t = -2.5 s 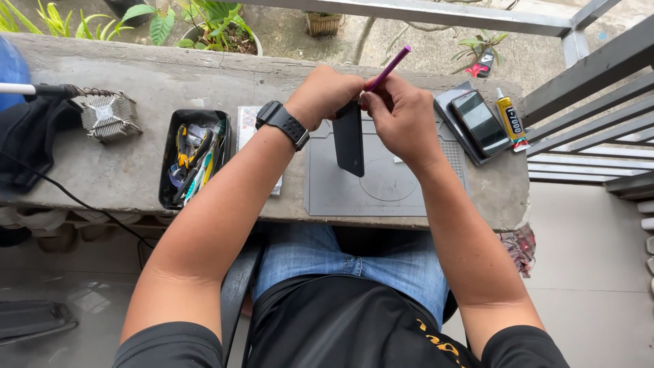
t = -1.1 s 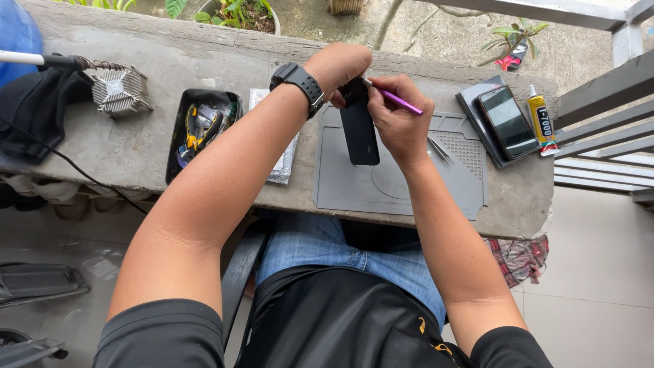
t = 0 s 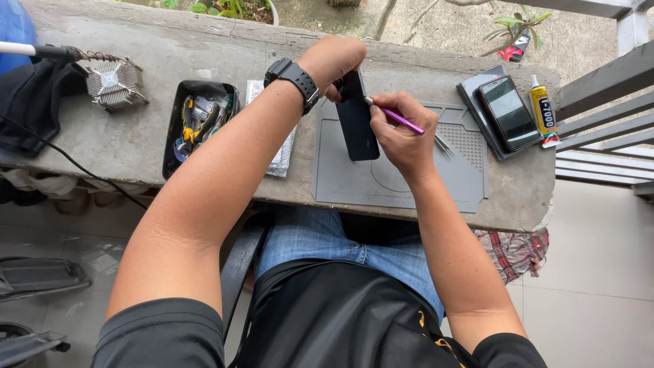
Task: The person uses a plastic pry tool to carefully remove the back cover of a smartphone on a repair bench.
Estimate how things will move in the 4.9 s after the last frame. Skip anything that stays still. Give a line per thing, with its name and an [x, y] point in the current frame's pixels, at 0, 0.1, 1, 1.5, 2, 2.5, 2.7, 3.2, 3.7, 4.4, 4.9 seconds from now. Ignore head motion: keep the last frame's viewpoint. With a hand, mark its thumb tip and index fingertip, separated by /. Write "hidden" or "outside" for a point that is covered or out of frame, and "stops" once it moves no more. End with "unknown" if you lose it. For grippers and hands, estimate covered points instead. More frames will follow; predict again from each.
black smartphone: [357, 117] [356, 118] [354, 137] [346, 130] [351, 131] [358, 147] [364, 149] [372, 151] [368, 149] [370, 154] [370, 155]
purple-handled craft knife: [395, 117] [397, 121] [385, 136] [375, 146] [381, 143] [387, 145] [394, 138] [403, 135] [396, 139] [317, 238] [314, 238]
left hand: [351, 71]/[353, 65] [353, 68]/[351, 66] [346, 103]/[344, 102] [342, 106]/[343, 107] [355, 103]/[349, 103] [352, 107]/[355, 109] [352, 99]/[356, 106] [361, 105]/[361, 108] [356, 102]/[359, 105] [358, 110]/[358, 106] [356, 113]/[354, 106]
right hand: [375, 107]/[373, 104] [375, 110]/[373, 108] [365, 126]/[363, 123] [356, 130]/[353, 130] [363, 127]/[360, 127] [365, 133]/[365, 128] [371, 134]/[371, 125] [377, 129]/[376, 123] [382, 147]/[394, 119] [363, 218]/[359, 214] [323, 248]/[316, 237]

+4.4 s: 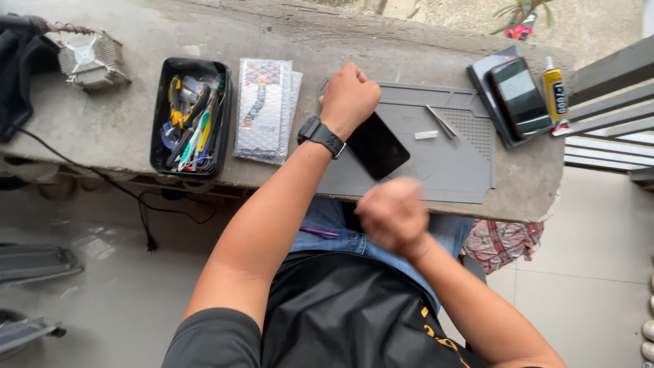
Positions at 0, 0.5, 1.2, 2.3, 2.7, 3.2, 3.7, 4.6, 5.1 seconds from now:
black smartphone: [373, 141] [373, 142] [369, 145] [367, 167] [349, 118] [374, 168] [372, 168] [375, 168] [377, 171]
purple-handled craft knife: [318, 232] [312, 228] [331, 227] [323, 105] [362, 138] stops
left hand: [362, 93]/[362, 88] [360, 96]/[357, 88] [356, 101]/[345, 96] [343, 118]/[344, 96] [357, 126]/[361, 112] [349, 123]/[359, 108] [302, 158]/[313, 141] [296, 186]/[304, 170] [287, 185]/[292, 171]
right hand: [367, 211]/[363, 207] [322, 238]/[315, 227] [348, 228]/[345, 223] [288, 95]/[277, 88] [183, 131]/[187, 138] [197, 131]/[191, 137] [191, 127]/[189, 133] [185, 134]/[193, 130] [184, 131]/[188, 130]

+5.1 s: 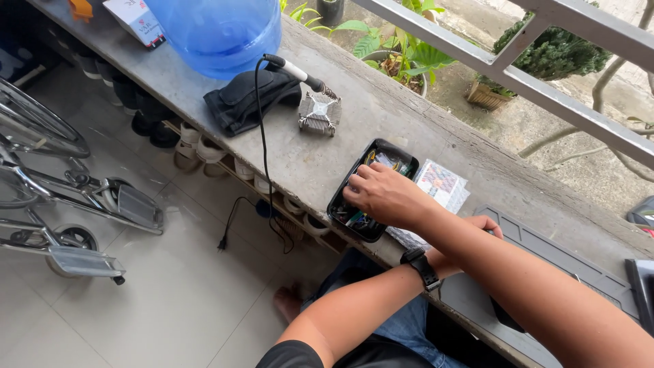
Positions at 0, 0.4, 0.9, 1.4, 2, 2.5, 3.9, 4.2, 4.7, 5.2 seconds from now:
black smartphone: [505, 312] [501, 306] [478, 238] [481, 236] [488, 291] [494, 290] [527, 269] [534, 262] [583, 274] [567, 263]
blue plastic pry pick: hidden hidden hidden hidden [489, 234] [513, 262] [556, 256] [564, 257] [615, 285] [608, 287]
left hand: [403, 276]/[412, 264] [487, 251]/[493, 239] [485, 248]/[497, 242] [484, 244]/[491, 237] [490, 248]/[484, 240] [487, 239]/[502, 242] [540, 254]/[558, 232] [558, 242]/[577, 234] [613, 266]/[639, 268] [511, 266]/[513, 260]
right hand: [354, 195]/[355, 195] [360, 195]/[359, 195] [347, 195]/[355, 197] [365, 184]/[366, 186] [489, 238]/[489, 224] [516, 265]/[521, 259] [557, 260]/[565, 255] [564, 258]/[567, 252] [610, 283]/[615, 280] [590, 274]/[600, 281]

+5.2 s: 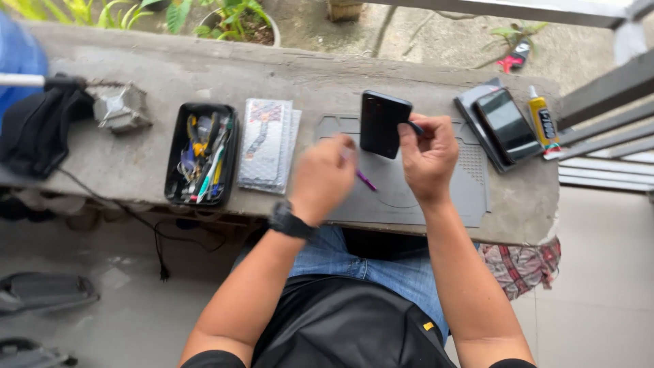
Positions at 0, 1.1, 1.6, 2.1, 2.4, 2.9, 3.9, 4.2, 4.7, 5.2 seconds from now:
black smartphone: [383, 125] [373, 131] [392, 133] [390, 127] [383, 122] [385, 121] [259, 181] [264, 200] [271, 204] [309, 200]
purple-handled craft knife: [363, 179] [363, 179] [363, 179] hidden hidden hidden hidden [277, 151] [307, 146] [342, 140]
blue plastic pry pick: [416, 128] [406, 131] [409, 129] [408, 121] [403, 115] [401, 113] [370, 157] stops
left hand: [351, 153]/[351, 146] [300, 147]/[305, 145] [391, 108]/[407, 95] [385, 102]/[399, 90] [377, 99]/[390, 85] [378, 100]/[389, 87] [236, 137]/[244, 128] [249, 160]/[254, 151] [254, 162]/[260, 154] [296, 158]/[302, 149]
right hand: [402, 124]/[413, 126] [395, 129]/[403, 131] [404, 130]/[408, 124] [412, 125]/[407, 116] [406, 119]/[401, 108] [408, 118]/[401, 107] [315, 161]/[305, 162] [286, 163]/[277, 159] [290, 166]/[290, 168] [353, 133]/[345, 134]

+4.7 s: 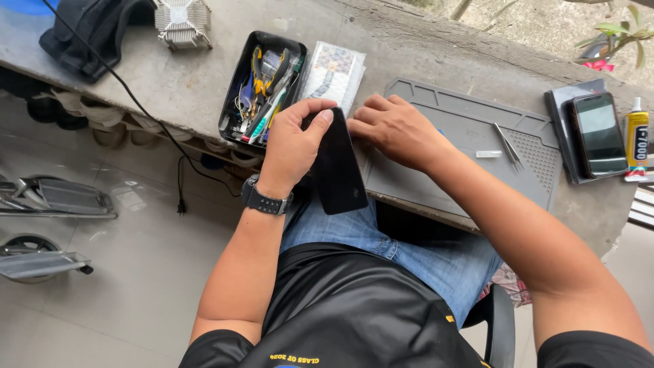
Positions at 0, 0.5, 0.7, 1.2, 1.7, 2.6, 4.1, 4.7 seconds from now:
black smartphone: [335, 162] [372, 166] [410, 163] [419, 165] [418, 193] [426, 180] stops
purple-handled craft knife: [388, 106] [435, 107] [507, 113] [507, 127] [492, 130] [477, 116] [467, 109] [479, 109]
left hand: [328, 113]/[336, 105] [371, 118]/[379, 110] [414, 115]/[420, 109] [423, 117]/[425, 110] [429, 135]/[424, 118] [427, 137]/[427, 112] stops
right hand: [357, 126]/[355, 128] [438, 104]/[428, 104] [481, 126]/[503, 108] [468, 135]/[473, 130] [462, 137]/[467, 132] [453, 140]/[460, 135] [444, 134]/[447, 129] [449, 134]/[450, 130]

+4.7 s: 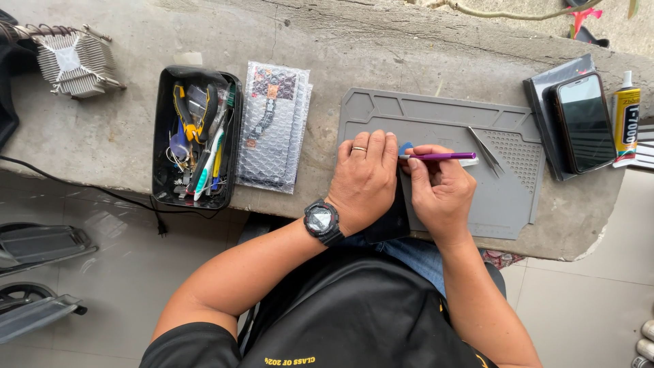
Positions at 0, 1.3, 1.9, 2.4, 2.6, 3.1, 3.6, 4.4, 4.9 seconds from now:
purple-handled craft knife: [439, 156] [445, 151] [438, 153] [444, 144] [444, 147] [444, 169] [437, 175] [451, 164] [449, 166]
right hand: [414, 156]/[415, 150] [412, 155]/[417, 148] [414, 156]/[416, 149] [413, 151]/[418, 145] [414, 152]/[419, 146] [415, 172]/[420, 165] stops

